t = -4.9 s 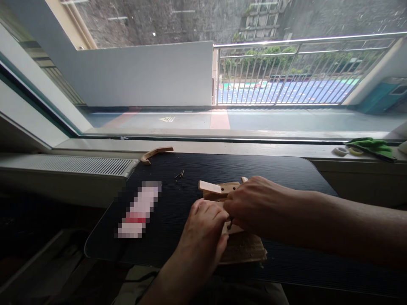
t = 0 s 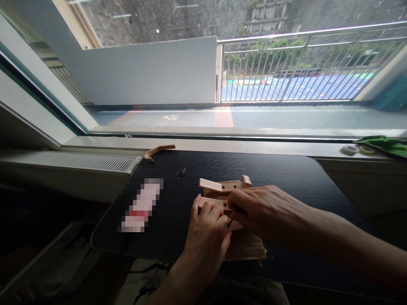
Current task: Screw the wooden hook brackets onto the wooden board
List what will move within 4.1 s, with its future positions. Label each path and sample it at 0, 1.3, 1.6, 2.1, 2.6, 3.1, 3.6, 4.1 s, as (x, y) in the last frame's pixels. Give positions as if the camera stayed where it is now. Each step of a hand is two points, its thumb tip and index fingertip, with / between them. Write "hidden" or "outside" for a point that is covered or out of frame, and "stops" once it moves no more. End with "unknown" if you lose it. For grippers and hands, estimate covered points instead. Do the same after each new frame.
right hand: (238, 210)/(239, 214) (233, 213)/(216, 201) (237, 212)/(225, 202) (238, 212)/(224, 204) (237, 213)/(224, 203) (239, 213)/(224, 206) (237, 215)/(220, 206) (236, 219)/(220, 210)

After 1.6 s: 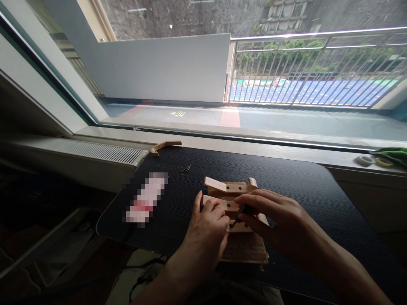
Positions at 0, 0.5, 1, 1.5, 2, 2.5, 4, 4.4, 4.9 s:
right hand: (245, 215)/(233, 203) (246, 215)/(232, 205) (245, 216)/(231, 204) (246, 215)/(232, 208) (245, 217)/(228, 207) (244, 222)/(228, 211) (243, 220)/(227, 211) (246, 219)/(230, 208) (243, 217)/(230, 207)

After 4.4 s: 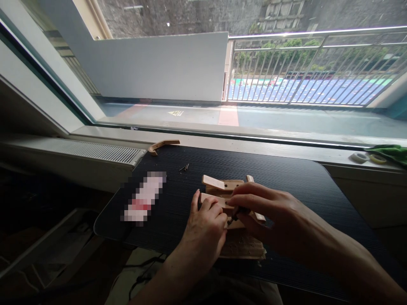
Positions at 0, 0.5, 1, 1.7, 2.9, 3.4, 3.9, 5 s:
small black screwdriver: (238, 211) (237, 207) (243, 219) (236, 207) (249, 213) (242, 214) stops
left hand: (226, 225)/(232, 221) (225, 226)/(232, 221) (221, 232)/(233, 224) (223, 233)/(230, 226) (231, 231)/(234, 224) stops
right hand: (242, 215)/(226, 205) (240, 213)/(227, 204) (242, 224)/(231, 213) (238, 212)/(223, 204) (248, 217)/(239, 209) (245, 217)/(229, 207) (243, 221)/(227, 207) (243, 222)/(226, 208)

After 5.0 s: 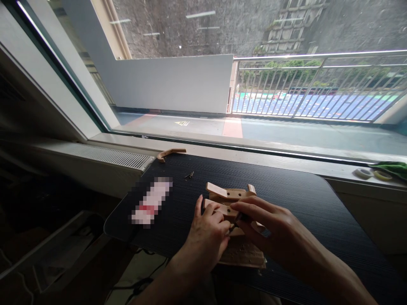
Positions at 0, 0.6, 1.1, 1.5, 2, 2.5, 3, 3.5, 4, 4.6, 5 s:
left hand: (231, 236)/(235, 231) (231, 236)/(235, 232) (228, 237)/(230, 237) (228, 240)/(230, 240) (228, 245)/(230, 243) (230, 242)/(233, 244) (230, 240)/(238, 236) (229, 236)/(237, 235) stops
right hand: (242, 223)/(228, 209) (243, 221)/(233, 211) (235, 215)/(225, 202) (231, 220)/(223, 209) (233, 221)/(226, 210) (238, 226)/(229, 213) (239, 225)/(228, 213) (241, 221)/(230, 217) (237, 219)/(228, 218) (238, 223)/(228, 214) (239, 219)/(231, 215)

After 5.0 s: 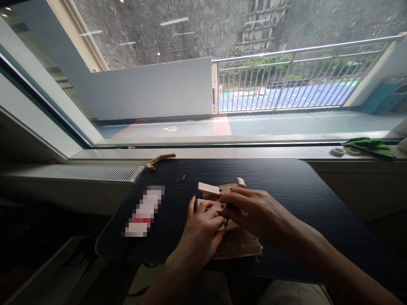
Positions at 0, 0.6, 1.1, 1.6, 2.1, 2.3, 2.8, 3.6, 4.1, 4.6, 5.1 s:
left hand: (223, 230)/(230, 226) (223, 230)/(230, 225) (223, 230)/(230, 226) (223, 230)/(231, 226) (223, 231)/(231, 227) (222, 230)/(232, 227) (203, 230)/(202, 211) (215, 230)/(206, 212) (216, 232)/(209, 215) stops
right hand: (226, 211)/(220, 208) (226, 212)/(220, 206) (227, 212)/(219, 209) (228, 212)/(219, 209) (226, 213)/(218, 209) (225, 211)/(219, 207) (224, 210)/(224, 209) (226, 209)/(227, 210) (229, 210)/(229, 215) (231, 211)/(231, 218) (233, 212)/(229, 219)

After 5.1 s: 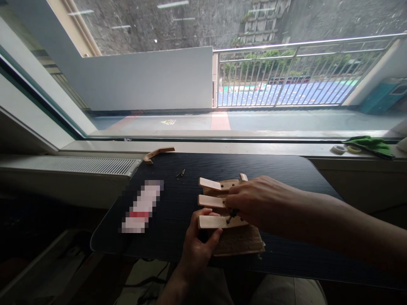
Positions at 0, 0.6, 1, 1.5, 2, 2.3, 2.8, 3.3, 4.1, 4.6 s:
small dark screw: (228, 221) (228, 222) (228, 221) (229, 221) (228, 221) (229, 222) (229, 221) (229, 222) (228, 226) (224, 246)
right hand: (241, 211)/(236, 218) (240, 212)/(237, 218) (240, 210)/(236, 213) (239, 209)/(239, 216) (241, 210)/(237, 215) (241, 209)/(238, 214) (242, 211)/(238, 218) (243, 210)/(238, 214) (229, 210)/(230, 207) (230, 224)/(233, 224)

